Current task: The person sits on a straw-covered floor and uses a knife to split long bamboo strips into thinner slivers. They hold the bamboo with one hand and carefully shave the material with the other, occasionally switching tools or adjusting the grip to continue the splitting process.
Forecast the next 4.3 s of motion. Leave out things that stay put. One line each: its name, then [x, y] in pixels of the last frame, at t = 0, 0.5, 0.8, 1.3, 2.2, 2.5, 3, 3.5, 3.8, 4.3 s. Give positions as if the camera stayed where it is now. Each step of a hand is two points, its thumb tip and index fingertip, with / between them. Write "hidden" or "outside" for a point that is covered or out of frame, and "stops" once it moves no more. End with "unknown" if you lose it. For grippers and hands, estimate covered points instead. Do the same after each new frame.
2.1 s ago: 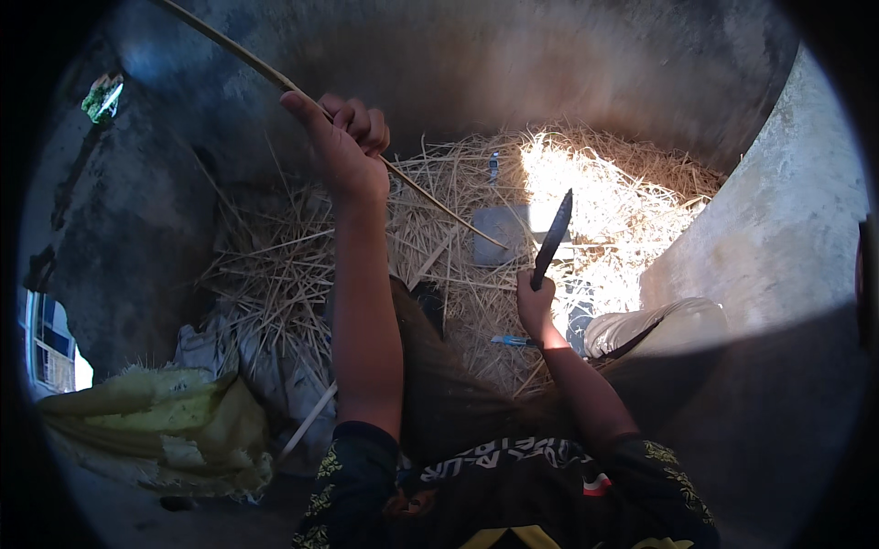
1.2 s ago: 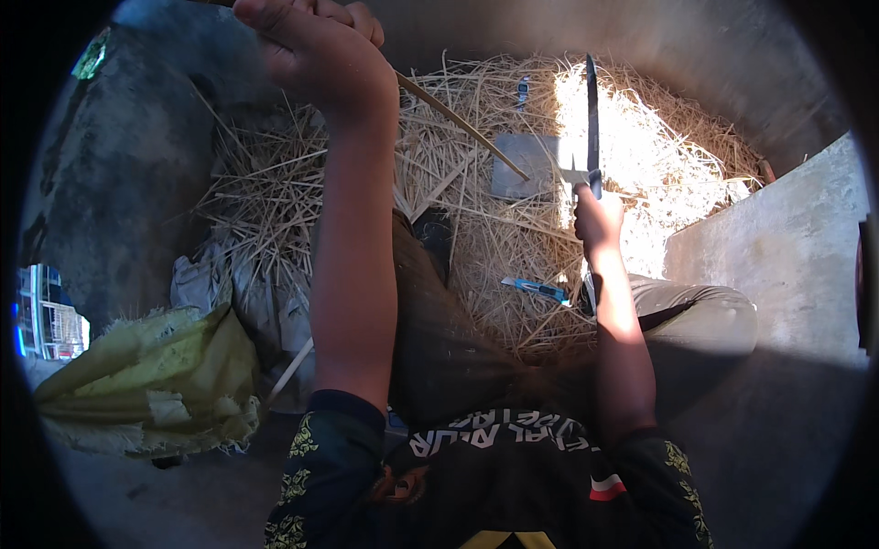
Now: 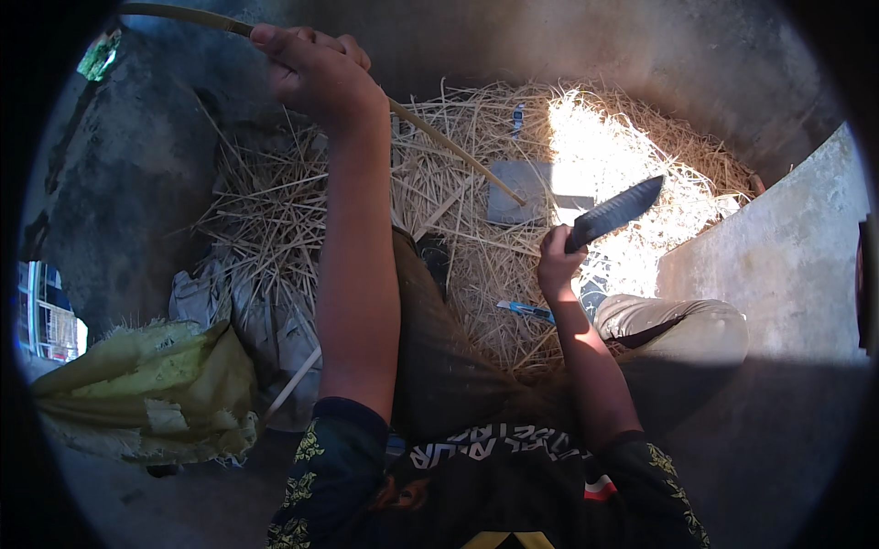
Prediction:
long thin bamboo strip: [396, 108] [386, 100] [376, 107] [391, 113] [361, 109] [370, 106] [383, 101] [378, 18] [419, 4] [369, 9]
large dark-bladed machete: [604, 220] [525, 216] [537, 214] [530, 221] [537, 221] [552, 258] [548, 241] [552, 136] [562, 177] [544, 238]
left hand: [251, 35]/[312, 56] [251, 29]/[310, 61] [243, 39]/[302, 62] [265, 19]/[321, 42] [268, 34]/[336, 58] [278, 39]/[329, 62] [277, 33]/[333, 61] outside outside outside
right hand: [559, 226]/[552, 235] [529, 254]/[532, 267] [532, 254]/[534, 266] [542, 259]/[541, 271] [553, 270]/[554, 275] [566, 270]/[575, 274] [549, 265]/[554, 276] [515, 195]/[529, 212] [506, 249]/[522, 273] [530, 261]/[542, 269]

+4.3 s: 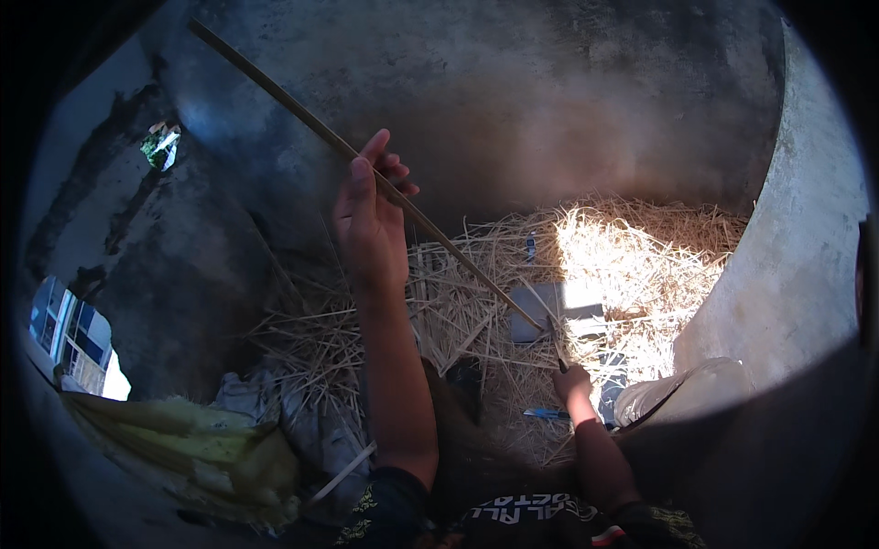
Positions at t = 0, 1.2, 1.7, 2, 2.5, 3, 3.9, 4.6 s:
long thin bamboo strip: [401, 200] [388, 210] [370, 221] [357, 207] [454, 213] [535, 195] [453, 153] [489, 161]
blue utility knife: [548, 413] [550, 423] [550, 424] [546, 392] [571, 262] [579, 215] [513, 221] [496, 259]
left hand: [356, 162]/[383, 136] [336, 170]/[362, 168] [295, 181]/[328, 169] [291, 183]/[331, 170] [424, 199]/[463, 206] [503, 208]/[542, 224] [443, 266]/[463, 279] [466, 273]/[477, 296]
right hand: [555, 369]/[566, 375] [548, 422]/[553, 412] [539, 423]/[550, 423] [539, 375]/[542, 371] [579, 202]/[564, 212] [562, 175]/[570, 186] [510, 208]/[501, 205] [491, 246]/[502, 250]

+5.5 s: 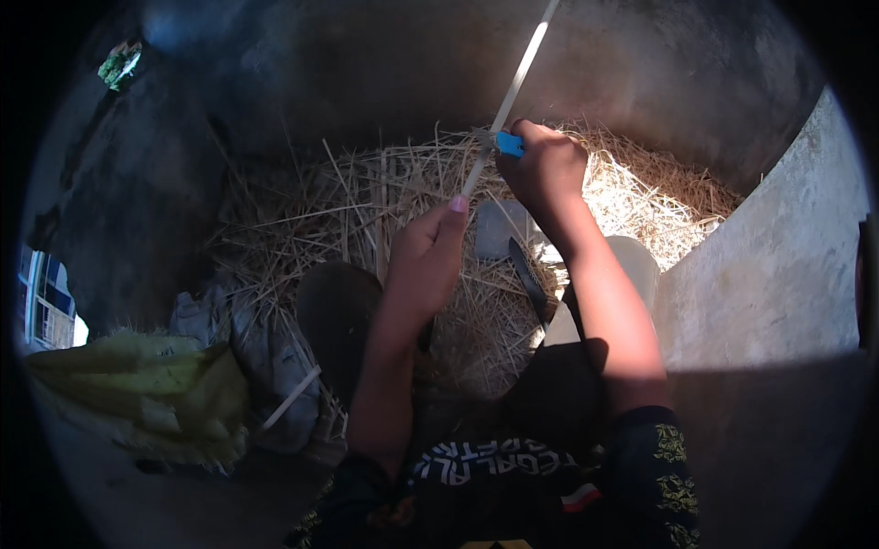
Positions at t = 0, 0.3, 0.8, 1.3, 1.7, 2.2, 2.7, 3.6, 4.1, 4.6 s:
long thin bamboo strip: [518, 82] [529, 57] [560, 109] [517, 88] [531, 118] [564, 178] [592, 142] [565, 95] [549, 181] [556, 92]
blue utility knife: [516, 147] [510, 156] [579, 101] [526, 118] [568, 102] [646, 109] [648, 114] [572, 114] [634, 132] [561, 133]
left hand: [454, 200]/[463, 239] [471, 208]/[469, 241] [475, 310]/[473, 326] [439, 304]/[440, 329] [413, 375]/[413, 394] [393, 388]/[384, 411] [445, 294]/[436, 315] [497, 198]/[483, 204] [406, 324]/[400, 332] [449, 256]/[440, 265]
right hand: [505, 132]/[512, 142] [513, 130]/[517, 139] [570, 95]/[573, 111] [533, 120]/[534, 120] [573, 106]/[571, 109] [651, 120]/[652, 125] [656, 124]/[654, 131] [581, 116]/[582, 119] [637, 138]/[637, 143] [572, 142]/[575, 143]

